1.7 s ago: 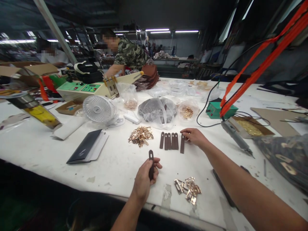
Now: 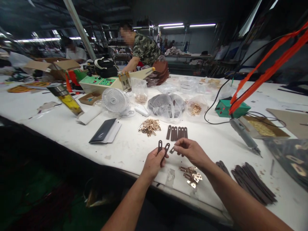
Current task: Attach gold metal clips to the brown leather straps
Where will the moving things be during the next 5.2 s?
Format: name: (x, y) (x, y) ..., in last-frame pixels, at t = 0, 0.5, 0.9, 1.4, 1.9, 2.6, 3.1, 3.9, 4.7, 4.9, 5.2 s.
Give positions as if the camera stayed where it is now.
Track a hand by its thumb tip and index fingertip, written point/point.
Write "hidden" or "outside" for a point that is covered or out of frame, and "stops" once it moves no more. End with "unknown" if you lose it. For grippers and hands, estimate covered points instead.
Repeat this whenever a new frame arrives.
brown leather strap: (165, 153) (164, 152) (165, 151) (167, 150) (168, 152) (167, 154) (166, 154) (168, 150) (167, 164) stops
gold metal clip: (172, 150) (167, 146) (167, 147) (169, 148) (169, 151) (168, 152) (170, 150) (169, 147) (169, 151) stops
left hand: (165, 150)/(167, 156) (164, 149)/(166, 152) (168, 150)/(167, 153) (169, 151)/(167, 156) (169, 151)/(168, 158) (169, 154)/(169, 159) (167, 147)/(170, 153) (170, 147)/(170, 151) (168, 149)/(166, 155) stops
right hand: (174, 148)/(176, 148) (168, 144)/(169, 144) (168, 144)/(167, 142) (171, 146)/(171, 148) (169, 146)/(171, 151) (169, 147)/(169, 153) (173, 147)/(172, 150) (172, 146)/(170, 148) (171, 149)/(168, 151) (172, 150)/(170, 153) (173, 150)/(171, 152)

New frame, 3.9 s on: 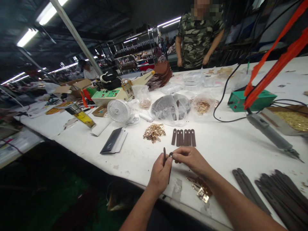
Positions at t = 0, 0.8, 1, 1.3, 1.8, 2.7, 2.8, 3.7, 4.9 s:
brown leather strap: (170, 160) (171, 175) (171, 176) (172, 176) (175, 171) (177, 167) (177, 167) (177, 168) (186, 155)
gold metal clip: (171, 156) (173, 160) (173, 160) (173, 159) (175, 156) (173, 154) (173, 155) (172, 156) (185, 143)
right hand: (173, 156)/(172, 157) (174, 158)/(172, 160) (175, 159)/(174, 162) (176, 159)/(175, 161) (178, 156)/(177, 158) (177, 158)/(173, 153) (177, 158)/(173, 154) (176, 160)/(171, 156) (187, 143)/(186, 144)

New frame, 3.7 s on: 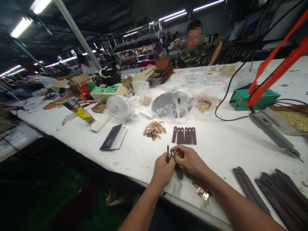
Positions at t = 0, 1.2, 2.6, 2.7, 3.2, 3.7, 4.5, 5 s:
brown leather strap: (177, 166) (186, 153) (199, 135) stops
brown leather strap: (167, 155) (167, 155) (170, 161) (170, 160) (168, 157) (170, 155) (172, 158) (172, 161)
gold metal clip: (173, 153) (187, 141) hidden hidden hidden hidden hidden hidden
gold metal clip: hidden hidden hidden hidden (174, 148) (173, 151) (176, 154) (177, 157)
left hand: (174, 159)/(174, 162) (173, 155)/(173, 162) (170, 158)/(174, 158) (170, 158)/(174, 158) (167, 155)/(172, 156) (169, 155)/(172, 156) (176, 158)/(177, 157) (176, 160)/(178, 162)
right hand: (176, 158)/(172, 154) (189, 141)/(187, 142) (193, 178)/(191, 178) (192, 176)/(191, 177) (175, 148)/(174, 143) (177, 152)/(173, 151) (177, 154)/(175, 148) (177, 154)/(182, 158)

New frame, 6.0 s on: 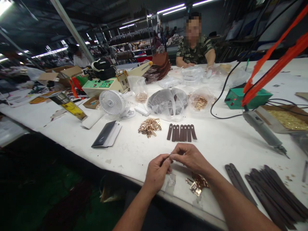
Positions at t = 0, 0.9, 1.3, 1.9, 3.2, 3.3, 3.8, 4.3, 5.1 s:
brown leather strap: (166, 160) (166, 159) (166, 160) (165, 169) (165, 170) (165, 170) (164, 171) (165, 170) (168, 166)
left hand: (171, 159)/(172, 159) (167, 157)/(169, 149) (167, 152)/(167, 153) (167, 154)/(167, 158) (167, 154)/(167, 159) (167, 154)/(167, 159) (167, 153)/(167, 159) (167, 153)/(167, 158) (168, 156)/(169, 156)
right hand: (171, 156)/(174, 159) (169, 150)/(168, 151) (170, 152)/(167, 152) (171, 155)/(168, 158) (171, 156)/(168, 157) (171, 156)/(168, 157) (170, 155)/(168, 158) (170, 156)/(167, 157) (172, 153)/(170, 153)

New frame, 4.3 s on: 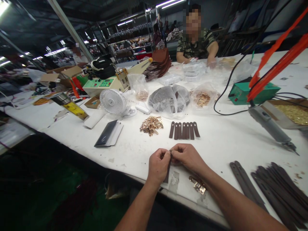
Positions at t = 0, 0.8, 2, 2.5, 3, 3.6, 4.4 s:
brown leather strap: (168, 169) (170, 164) (172, 161) (199, 131) (200, 128) stops
bunch of brown leather straps: (246, 184) (246, 184) (246, 184) (246, 184) (246, 184) (243, 183) (238, 181)
left hand: (170, 151)/(170, 157) (171, 155)/(172, 154) (171, 153)/(168, 148) (169, 155)/(169, 152) (171, 155)/(171, 153) (171, 158)/(172, 155) (169, 158)/(171, 157)
right hand: (173, 154)/(170, 155) (175, 152)/(172, 151) (173, 149)/(168, 145) (201, 123)/(197, 121) (202, 123)/(203, 120) (239, 183)/(241, 173) (236, 182)/(240, 180)

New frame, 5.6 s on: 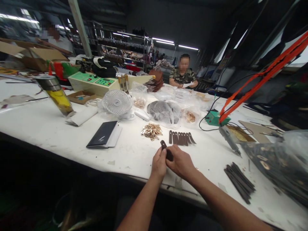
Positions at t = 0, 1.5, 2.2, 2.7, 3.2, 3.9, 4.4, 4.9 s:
bunch of brown leather straps: (167, 151) (171, 154) (179, 153) (179, 153) (178, 151) (180, 152) stops
left hand: (166, 149)/(169, 146) (170, 150)/(173, 149) (179, 148)/(175, 150) (179, 147)/(176, 152) (176, 146)/(173, 151) (177, 147)/(174, 155) stops
right hand: (167, 158)/(167, 153) (174, 144)/(172, 143) (179, 142)/(175, 141) (179, 144)/(175, 144) (182, 145)/(177, 146) (182, 140)/(181, 146) (180, 143)/(178, 148) (179, 140)/(175, 147)

